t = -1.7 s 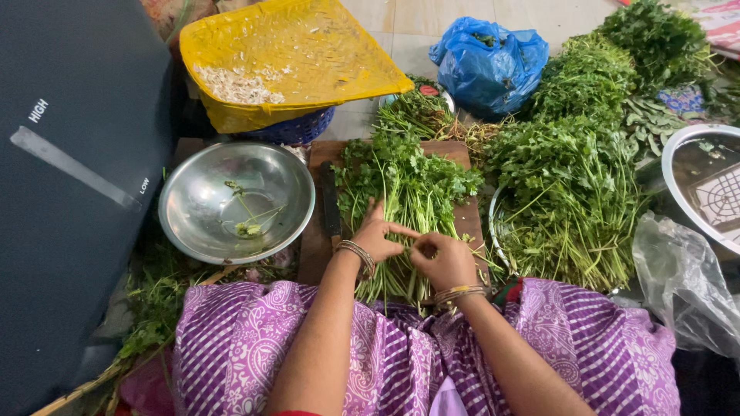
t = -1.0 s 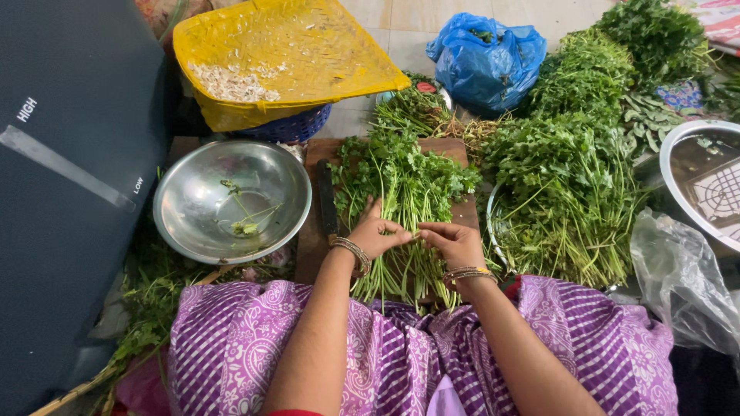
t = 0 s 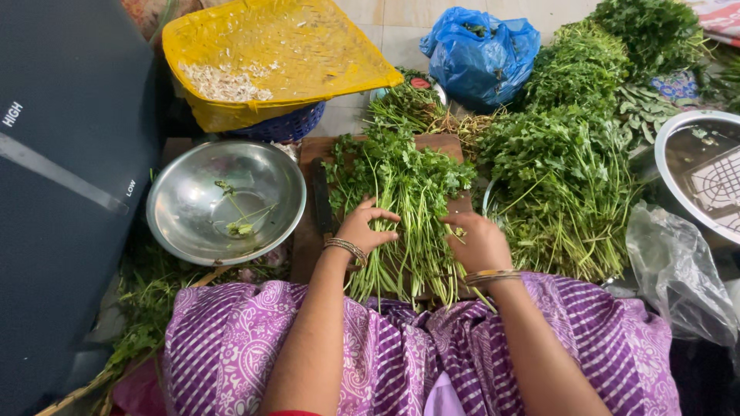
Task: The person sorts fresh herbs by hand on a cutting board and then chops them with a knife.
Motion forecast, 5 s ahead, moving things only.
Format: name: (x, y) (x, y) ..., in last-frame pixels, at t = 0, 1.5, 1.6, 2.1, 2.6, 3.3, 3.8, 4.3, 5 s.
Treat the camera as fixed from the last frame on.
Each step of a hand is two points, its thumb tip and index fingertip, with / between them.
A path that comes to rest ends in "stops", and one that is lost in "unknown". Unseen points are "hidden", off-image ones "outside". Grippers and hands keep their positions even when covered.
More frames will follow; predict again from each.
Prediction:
left hand: (394, 238)/(396, 222) (378, 228)/(392, 208) (380, 227)/(392, 206) (393, 231)/(403, 211) (390, 217)/(392, 212) (383, 214)/(388, 210) (386, 217)/(390, 213) (397, 216)/(386, 215) (382, 210)/(383, 204)
right hand: (448, 236)/(443, 220) (405, 238)/(406, 229) (412, 237)/(411, 230) (425, 247)/(425, 232) (469, 239)/(467, 224) (395, 252)/(390, 242) (399, 252)/(401, 246) (418, 253)/(420, 250) (502, 238)/(526, 190)

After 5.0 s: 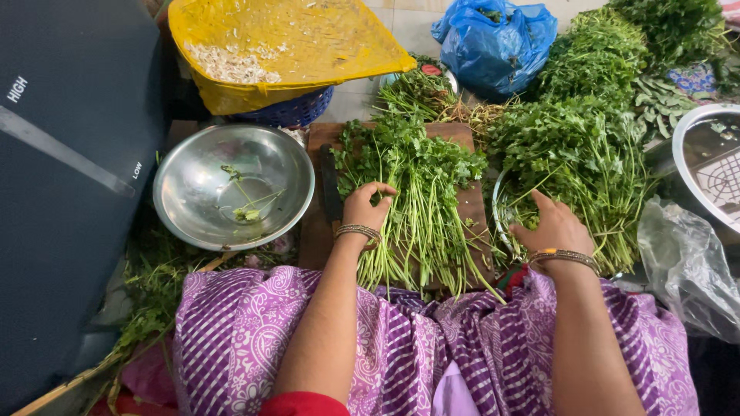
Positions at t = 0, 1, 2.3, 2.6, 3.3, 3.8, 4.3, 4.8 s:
left hand: (389, 199)/(391, 193) (389, 200)/(391, 194) (367, 158)/(376, 161) (394, 189)/(392, 180) (390, 216)/(385, 176) (391, 211)/(380, 173) (389, 203)/(382, 175) (389, 204)/(382, 174)
right hand: (511, 229)/(537, 181) (409, 226)/(411, 220) (518, 209)/(524, 203) (518, 230)/(527, 188) (388, 284)/(389, 272) (385, 277)/(392, 265) (395, 255)/(403, 258) (402, 251)/(404, 250)

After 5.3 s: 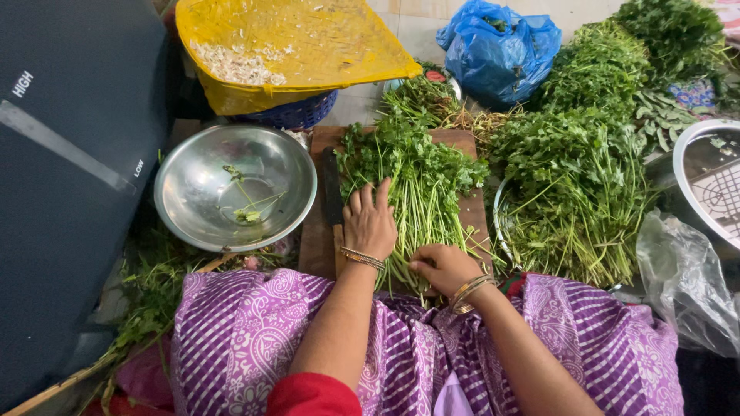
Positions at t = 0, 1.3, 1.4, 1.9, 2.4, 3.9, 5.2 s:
left hand: (390, 208)/(384, 178) (419, 269)/(428, 269) (420, 268)/(421, 271) (420, 267)/(423, 267) (415, 254)/(424, 245) (428, 253)/(416, 252) (408, 151)/(416, 150)
right hand: (414, 265)/(415, 264) (437, 276)/(435, 282) (437, 276)/(432, 288) (438, 288)/(437, 291) (432, 287)/(427, 287) (430, 287)/(436, 277) (433, 280)/(431, 258)

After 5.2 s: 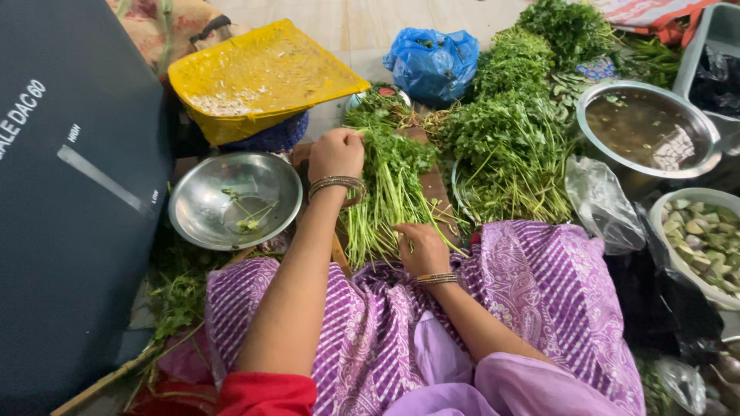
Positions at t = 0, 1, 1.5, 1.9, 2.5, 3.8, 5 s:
single long coriander sprig: (369, 146) (347, 100) (361, 22) (405, 88) (379, 45) (358, 136) (351, 178)
left hand: (352, 134)/(360, 134) (321, 55)/(336, 78) outside (307, 83)/(327, 88) (280, 23)/(321, 22) (349, 194)/(352, 182) (373, 200)/(369, 196)
right hand: (399, 240)/(395, 224) (369, 217)/(382, 191) (370, 217)/(381, 186) (377, 197)/(388, 189) (411, 114)/(396, 121) (359, 166)/(390, 173) (379, 209)/(381, 201)

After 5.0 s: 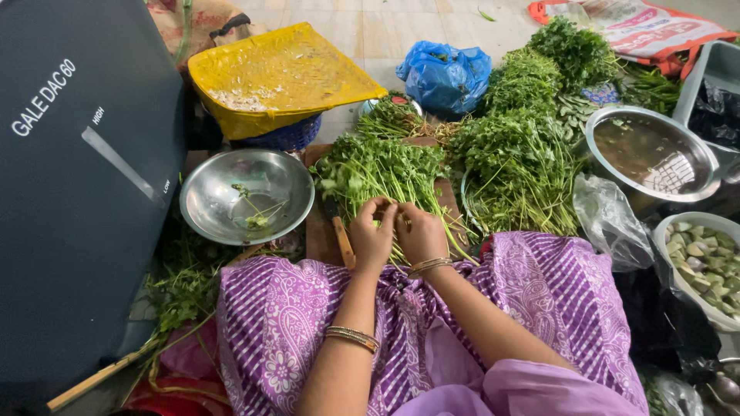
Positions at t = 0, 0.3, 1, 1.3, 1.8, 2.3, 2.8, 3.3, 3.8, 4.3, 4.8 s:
single long coriander sprig: (372, 183) (367, 179) (409, 179) (398, 180) (444, 164) (393, 184) (447, 126) hidden hidden hidden hidden
left hand: (393, 206)/(389, 202) (374, 203)/(383, 202) (396, 219)/(408, 222) (401, 218)/(412, 223) (402, 212)/(412, 221) (411, 221)/(416, 222) (446, 260)/(454, 260) (204, 134)/(204, 110) (238, 218)/(215, 207) (382, 198)/(374, 186) (369, 212)/(369, 181)
right hand: (398, 215)/(399, 208) (403, 219)/(394, 219) (428, 201)/(424, 197) (417, 183)/(413, 183) (441, 180)/(436, 181) (420, 202)/(417, 201) (462, 154)/(458, 155) (401, 207)/(408, 205) (430, 213)/(440, 218) (392, 243)/(402, 203) (386, 234)/(388, 226)

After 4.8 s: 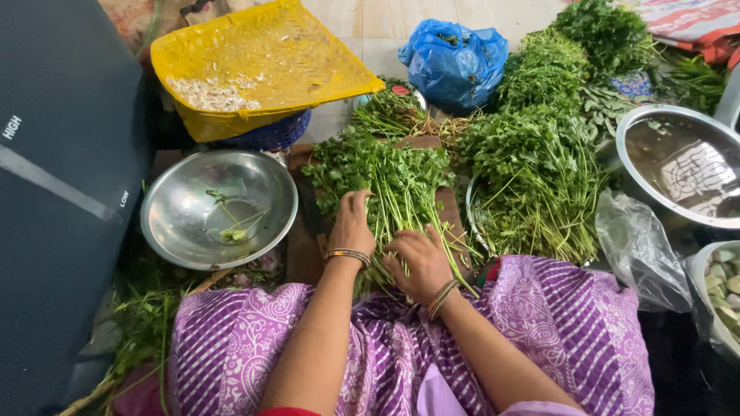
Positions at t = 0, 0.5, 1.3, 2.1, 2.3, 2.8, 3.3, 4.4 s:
left hand: (366, 228)/(367, 193) (383, 230)/(365, 216) (386, 219)/(367, 199) (388, 219)/(383, 206) (387, 213)/(382, 212) (387, 217)/(385, 211) (383, 212)/(395, 200) (418, 217)/(393, 192)
right hand: (384, 259)/(388, 247) (411, 249)/(410, 222) (418, 235)/(417, 220) (403, 230)/(409, 221) (409, 224)/(409, 218) (409, 226)/(411, 219) (501, 203)/(521, 187) (420, 224)/(412, 205)

